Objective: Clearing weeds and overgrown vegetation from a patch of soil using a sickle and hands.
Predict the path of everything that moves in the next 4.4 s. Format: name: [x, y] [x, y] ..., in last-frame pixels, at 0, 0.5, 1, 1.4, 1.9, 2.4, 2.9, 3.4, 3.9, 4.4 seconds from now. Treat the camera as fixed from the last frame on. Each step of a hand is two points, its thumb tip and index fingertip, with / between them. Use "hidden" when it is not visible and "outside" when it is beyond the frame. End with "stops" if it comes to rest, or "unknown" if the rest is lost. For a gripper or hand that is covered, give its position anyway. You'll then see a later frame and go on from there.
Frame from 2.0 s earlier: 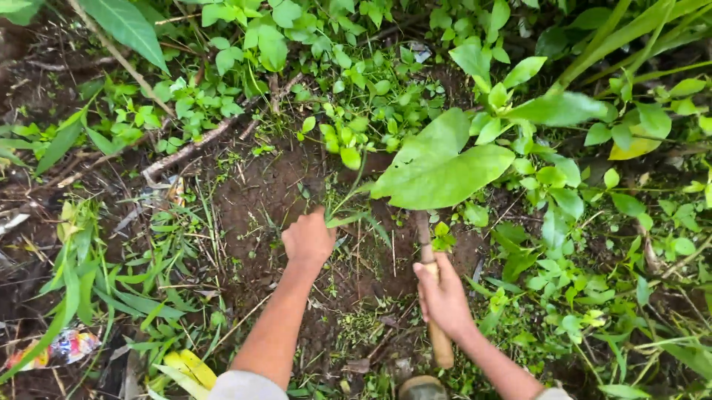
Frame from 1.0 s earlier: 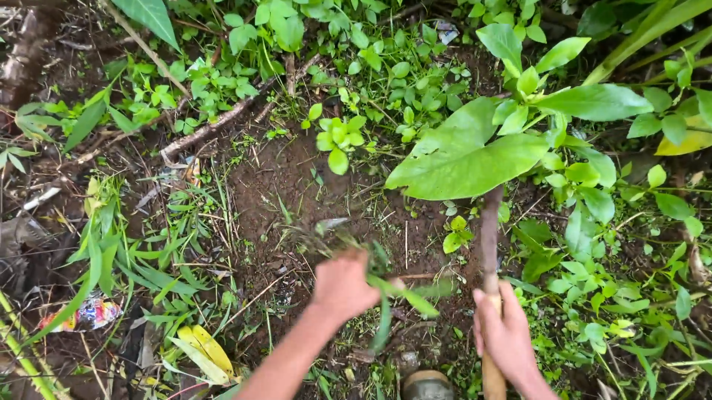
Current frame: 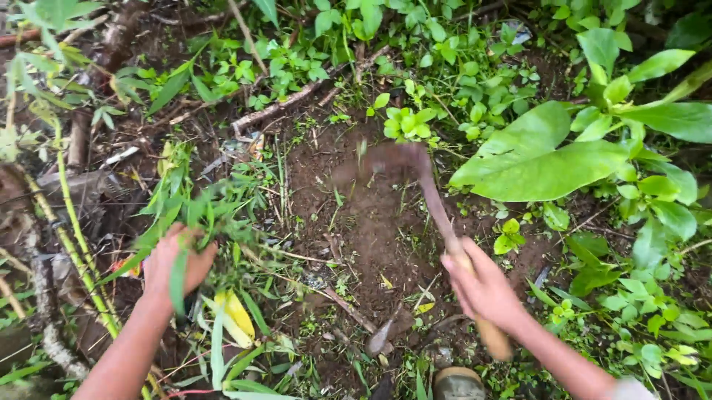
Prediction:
sickle with wooden handle: [442, 220] [331, 268] [421, 295] [351, 196] [360, 202] [360, 208] [355, 264] [306, 204] [341, 210] [356, 302]
clump of long-bladed grass weeds: [200, 228] [158, 207] hidden hidden hidden hidden hidden hidden hidden hidden
bunch of grass and weed stalks: [176, 189] [176, 189] [176, 189] [176, 189] [190, 189] [179, 192] [178, 206] [150, 208] [162, 212] [162, 212]
left hand: [216, 248]/[199, 240] [146, 191]/[103, 185] [269, 215]/[252, 182] [252, 204]/[251, 197] [255, 189]/[251, 189] [221, 211]/[228, 184] [174, 225]/[185, 207] [143, 231]/[130, 225] [153, 208]/[115, 193] [186, 191]/[146, 165]
right hand: [448, 260]/[444, 257] [345, 309]/[344, 304] [432, 327]/[433, 317] [352, 227]/[356, 230] [358, 237]/[360, 241] [356, 242]/[359, 249] [367, 304]/[367, 292] [309, 236]/[313, 238] [338, 242]/[339, 249] [377, 358]/[377, 344]

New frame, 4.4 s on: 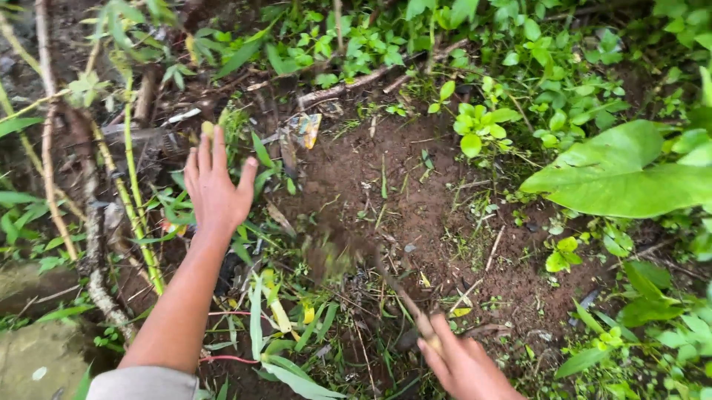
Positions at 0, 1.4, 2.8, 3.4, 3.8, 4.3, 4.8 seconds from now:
sickle with wooden handle: [403, 296] [466, 351] [528, 276] [572, 280] [530, 368] [654, 252] [666, 309]
large heart-shaped taro leaf: [623, 176] [623, 176] [623, 176] [623, 176] [623, 176] [633, 164] [675, 251]
left hand: [254, 161]/[219, 130] [292, 185]/[264, 162] [376, 224]/[372, 211] [365, 213]/[356, 201] [361, 210]/[353, 201] [347, 221]/[343, 211] [447, 227]/[447, 210]
right hand: [420, 355]/[420, 342] [500, 373]/[496, 359] [530, 317]/[525, 324] [557, 318]/[553, 329] outside [640, 284]/[627, 285] [652, 318]/[648, 326]

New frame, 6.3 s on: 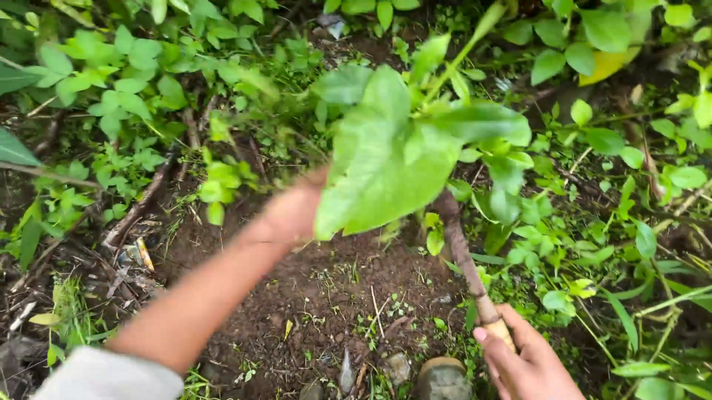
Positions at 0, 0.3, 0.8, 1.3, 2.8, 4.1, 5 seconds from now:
sickle with wooden handle: [469, 272] [479, 278] [458, 256] [462, 248] [569, 181] [587, 197] [389, 217]
large heart-shaped taro leaf: [384, 161] [384, 161] [339, 122] [373, 172] hidden [433, 207] [433, 207]
thin trailing weed with small leaves: hidden hidden hidden hidden hidden [328, 125] [316, 218]
left hand: [339, 217]/[327, 193] [335, 256]/[324, 244] [309, 126]/[293, 107] [343, 150]/[326, 159] [393, 139]/[375, 69] [351, 146]/[345, 112] [305, 209]/[300, 200]
right hand: [477, 332]/[473, 330] [483, 327]/[482, 326] [463, 308]/[459, 297] [467, 299]/[464, 296] [526, 253]/[534, 245] [579, 262]/[601, 246] [385, 261]/[384, 263]

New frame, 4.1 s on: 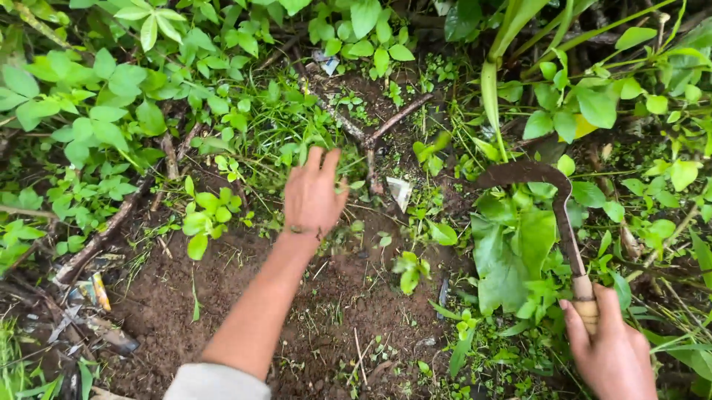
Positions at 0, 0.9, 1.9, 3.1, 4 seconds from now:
sickle with wooden handle: [571, 250] [382, 264] [366, 228] [257, 199] [263, 237]
thin trailing weed with small leaves: [323, 167] [303, 258] [255, 287] [202, 302] [236, 291]
left hand: [344, 189]/[340, 155] [292, 249]/[286, 239] [239, 290]/[243, 276] [214, 268]/[219, 291] [233, 294]/[236, 300]
right hand: [565, 315]/[585, 299] [378, 311]/[376, 312] [357, 262]/[357, 266] [260, 245]/[268, 247] [267, 277]/[272, 274]

